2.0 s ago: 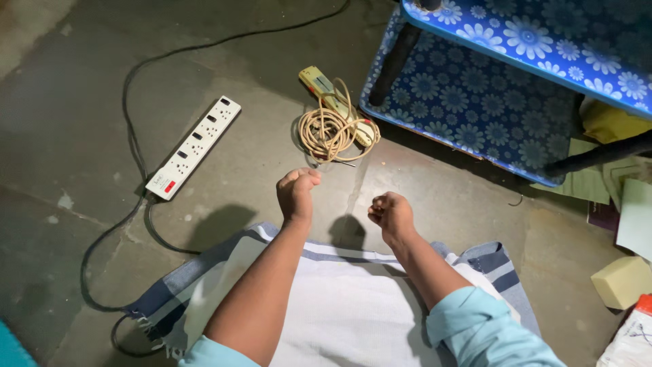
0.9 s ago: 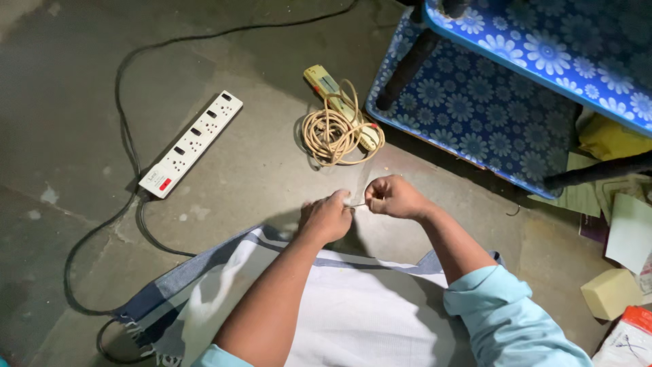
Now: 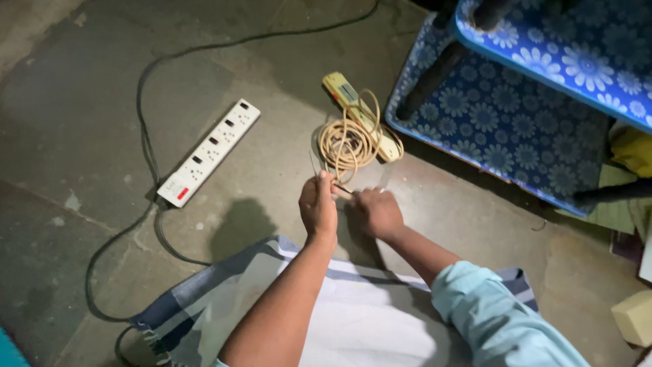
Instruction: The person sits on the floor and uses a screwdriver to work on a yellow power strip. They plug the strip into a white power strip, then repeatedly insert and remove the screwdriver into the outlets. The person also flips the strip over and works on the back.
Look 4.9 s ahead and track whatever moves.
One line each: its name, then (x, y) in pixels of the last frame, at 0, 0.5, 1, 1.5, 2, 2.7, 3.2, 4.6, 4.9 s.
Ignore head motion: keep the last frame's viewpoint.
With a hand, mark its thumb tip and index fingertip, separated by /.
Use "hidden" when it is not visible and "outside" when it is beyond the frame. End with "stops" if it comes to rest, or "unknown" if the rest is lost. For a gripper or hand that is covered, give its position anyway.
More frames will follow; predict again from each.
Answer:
yellow power strip with orange sockets: (362, 116) (361, 122) (356, 130) (390, 184) (382, 197) (471, 207) (458, 213) (432, 223) (435, 229)
coiled beige cord with plug: (346, 145) (345, 185) (339, 178) (354, 197) (342, 203) (353, 200) (355, 199) (327, 189) (345, 202)
red-handled screwdriver: (315, 171) (309, 172) hidden hidden hidden (321, 198) (334, 222) (340, 207) (366, 258)
left hand: (322, 174)/(333, 179) (319, 178)/(329, 181) (317, 175)/(327, 180) (348, 186)/(343, 180) (387, 221)/(386, 202) (341, 210)/(325, 207) (336, 231)/(331, 229) (352, 218)/(348, 223) (365, 267)/(362, 253)
right hand: (351, 206)/(356, 204) (378, 170)/(381, 156) (361, 169)/(377, 145) (402, 260)/(397, 219) (393, 265)/(411, 214) (493, 216)/(492, 196) (477, 216)/(469, 204) (456, 227)/(443, 232) (418, 225)/(417, 245)

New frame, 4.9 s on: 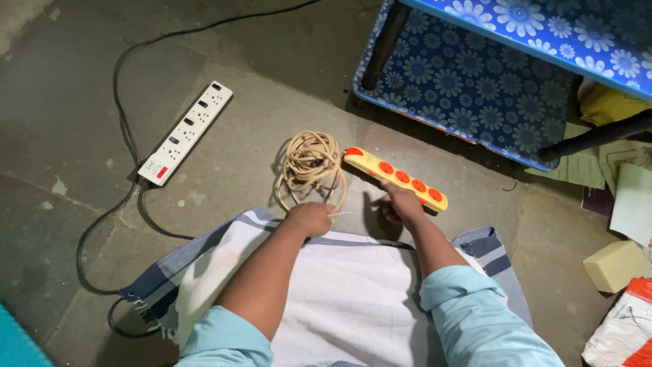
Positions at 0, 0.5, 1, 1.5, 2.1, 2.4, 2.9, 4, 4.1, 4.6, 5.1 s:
coiled beige cord with plug: (312, 162) (320, 166) (317, 165) (317, 168) (309, 170) (297, 156) (281, 150) (272, 149) stops
red-handled screwdriver: (335, 214) (340, 211) (332, 180) hidden hidden hidden (248, 150) (348, 185) (350, 179) (356, 180) (355, 190)
left hand: (334, 222)/(332, 211) (344, 218)/(328, 218) (342, 183)/(332, 172) (344, 196)/(335, 190) (304, 146)/(295, 156) (264, 133)/(257, 135) (251, 152)/(239, 163) (342, 181)/(332, 157) (344, 184)/(337, 160) (344, 181)/(342, 164) (346, 187)/(345, 175)
right hand: (383, 178)/(384, 199) (349, 183)/(339, 180) (340, 195)/(338, 187) (341, 186)/(336, 182) (355, 180)/(355, 182) (392, 162)/(389, 159) (391, 162)/(387, 156) (339, 190)/(344, 180) (342, 187)/(343, 186) (348, 183)/(351, 189) (365, 184)/(364, 196)

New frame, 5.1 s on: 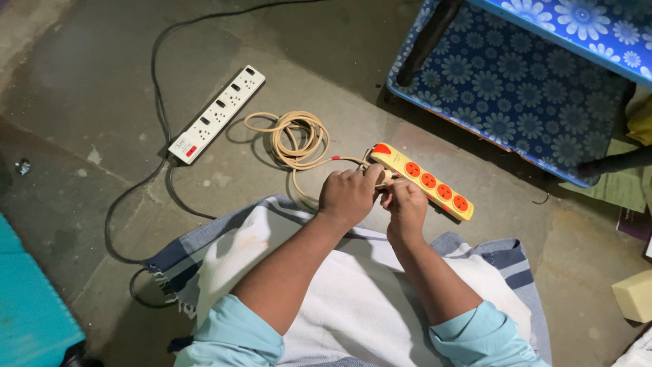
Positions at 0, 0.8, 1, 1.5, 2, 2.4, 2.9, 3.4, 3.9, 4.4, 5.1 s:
coiled beige cord with plug: (300, 140) (286, 136) (286, 133) (289, 136) (292, 130) (292, 129) (293, 132) stops
red-handled screwdriver: (383, 186) (412, 180) (411, 179) (405, 182) (404, 178) (399, 176) (397, 176) (398, 177) (397, 177) (396, 180) (400, 188)
left hand: (375, 181)/(375, 169) (145, 118)/(155, 112) (170, 128)/(195, 130) (209, 151)/(212, 148) (209, 105)/(207, 107) (215, 91)/(210, 98) (227, 104)/(213, 102) (224, 105)/(209, 102) (224, 110)/(204, 100) (218, 107)/(209, 94) (222, 106)/(221, 103)
right hand: (394, 181)/(392, 192) (441, 172)/(438, 173) (439, 171)/(436, 171) (430, 173)/(428, 173) (427, 169)/(426, 170) (423, 166)/(420, 171) (421, 167)/(417, 170) (422, 168)/(418, 173) (420, 167)/(418, 173) (425, 166)/(418, 170) (412, 168)/(414, 177)

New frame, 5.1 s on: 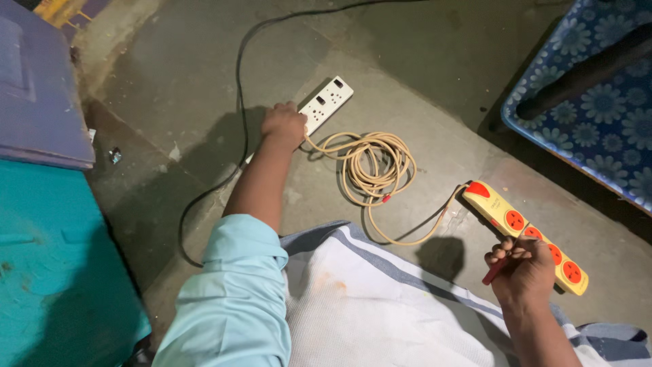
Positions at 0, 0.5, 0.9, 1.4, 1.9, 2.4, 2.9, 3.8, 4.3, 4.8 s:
yellow power strip with orange sockets: (525, 234) (525, 234) (525, 234) (525, 234) (525, 234) (525, 234) (519, 235) (498, 212) (493, 213) (492, 211)
red-handled screwdriver: (503, 262) (474, 261) (434, 267) (467, 253) (463, 209) (415, 217) (423, 197) (467, 250) stops
left hand: (302, 128)/(301, 123) (289, 128)/(271, 113) (414, 266)/(407, 227) (455, 261)/(447, 266) (468, 223)/(468, 229) (410, 231)/(401, 226) (434, 227)/(417, 205) (490, 229)/(494, 207) (484, 229)/(485, 199) (482, 227)/(480, 195)
right hand: (525, 241)/(526, 253) (484, 241)/(481, 237) (459, 250)/(457, 249) (486, 245)/(480, 244) (505, 241)/(501, 228) (502, 263)/(516, 238) (526, 275)/(550, 248) (523, 293)/(543, 247) (519, 295)/(536, 248) (516, 294)/(532, 246)

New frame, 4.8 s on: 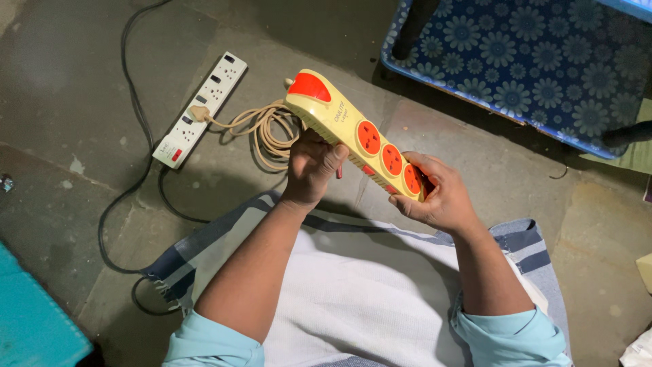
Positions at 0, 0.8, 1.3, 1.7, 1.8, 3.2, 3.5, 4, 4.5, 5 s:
yellow power strip with orange sockets: (362, 138) (357, 136) (358, 137) (356, 138) (357, 138) (346, 135) (345, 135) (367, 147) (358, 137) (374, 142)
red-handled screwdriver: (339, 171) hidden hidden (341, 174) (341, 174) (342, 173) (340, 173) (354, 167) (345, 161) (369, 167)
left hand: (344, 148)/(343, 123) (366, 175)/(360, 128) (366, 174)/(360, 129) (351, 158)/(350, 113) (344, 148)/(349, 111) (313, 128)/(328, 104) (312, 129)/(333, 117) (342, 136)/(351, 132) (332, 130)/(342, 127) (347, 137)/(354, 134)
right hand: (391, 202)/(399, 159) (386, 197)/(399, 157) (387, 198)/(398, 157) (391, 192)/(409, 149) (393, 189)/(412, 146) (401, 186)/(415, 144) (396, 187)/(410, 143) (418, 199)/(415, 150) (413, 194)/(416, 143) (412, 186)/(417, 149)

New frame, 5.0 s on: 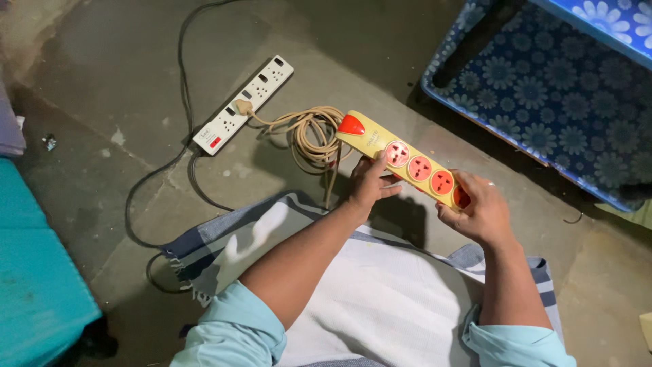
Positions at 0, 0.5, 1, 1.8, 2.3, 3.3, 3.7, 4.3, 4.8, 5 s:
yellow power strip with orange sockets: (404, 161) (426, 155) (435, 174) (438, 179) stops
red-handled screwdriver: (390, 185) (378, 174) (366, 163) stops
yellow-handled screwdriver: hidden hidden hidden hidden hidden hidden hidden outside (418, 188) (429, 192)
left hand: (381, 153)/(386, 151) (420, 165)/(410, 170) (428, 227)/(415, 200) (404, 178)/(397, 167) (399, 172)/(392, 164) (385, 170)/(375, 163) (374, 159)/(365, 149) (396, 166)/(395, 155) (426, 201)/(433, 194) (430, 203)/(420, 197)
right hand: (436, 207)/(446, 174) (446, 203)/(460, 180) (441, 219)/(458, 197) (626, 27)/(632, 24) outside (576, 195)/(624, 160) unknown

